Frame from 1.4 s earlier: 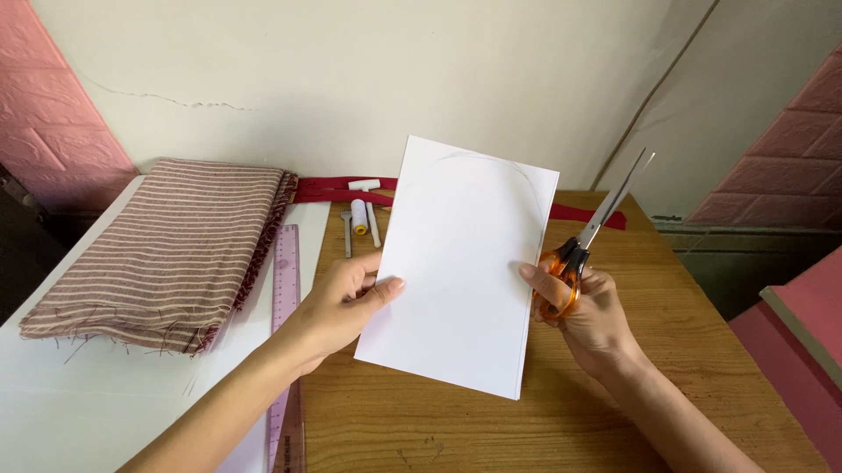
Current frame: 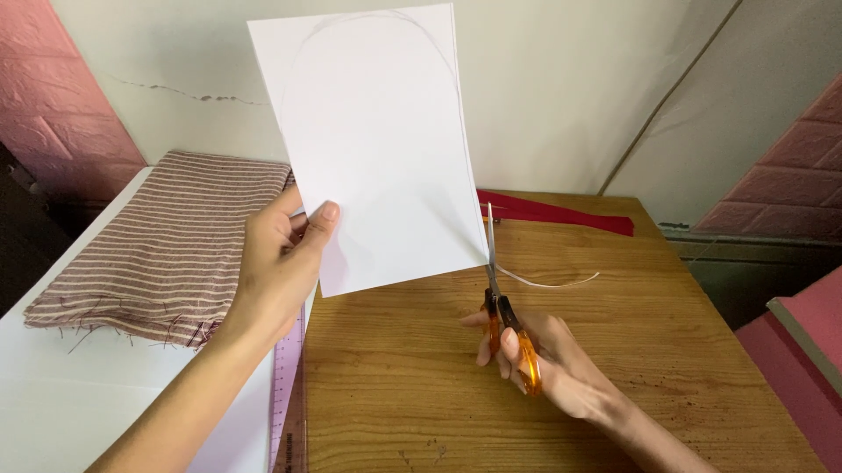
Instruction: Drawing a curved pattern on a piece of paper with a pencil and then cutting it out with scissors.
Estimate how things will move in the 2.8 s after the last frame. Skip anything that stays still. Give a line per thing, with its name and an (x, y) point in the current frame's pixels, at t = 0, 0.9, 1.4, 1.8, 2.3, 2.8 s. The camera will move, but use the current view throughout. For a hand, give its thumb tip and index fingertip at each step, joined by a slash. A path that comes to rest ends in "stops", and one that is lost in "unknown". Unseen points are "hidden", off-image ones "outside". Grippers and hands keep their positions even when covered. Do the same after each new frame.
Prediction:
white paper with a pencil-drawn curve: (379, 147) (419, 219) (420, 220) (421, 215) (429, 203) (425, 203)
orange-handled scissors: (499, 300) (612, 284) (615, 283) (618, 279) (619, 282) (605, 285)
left hand: (334, 205)/(344, 176) (383, 251)/(361, 276) (390, 253)/(382, 269) (397, 260)/(401, 248) (401, 258)/(407, 233) (391, 254)/(390, 226)
right hand: (503, 332)/(463, 326) (516, 300)/(516, 273) (520, 292)/(518, 270) (523, 287)/(523, 268) (522, 288)/(530, 274) (514, 291)/(530, 288)

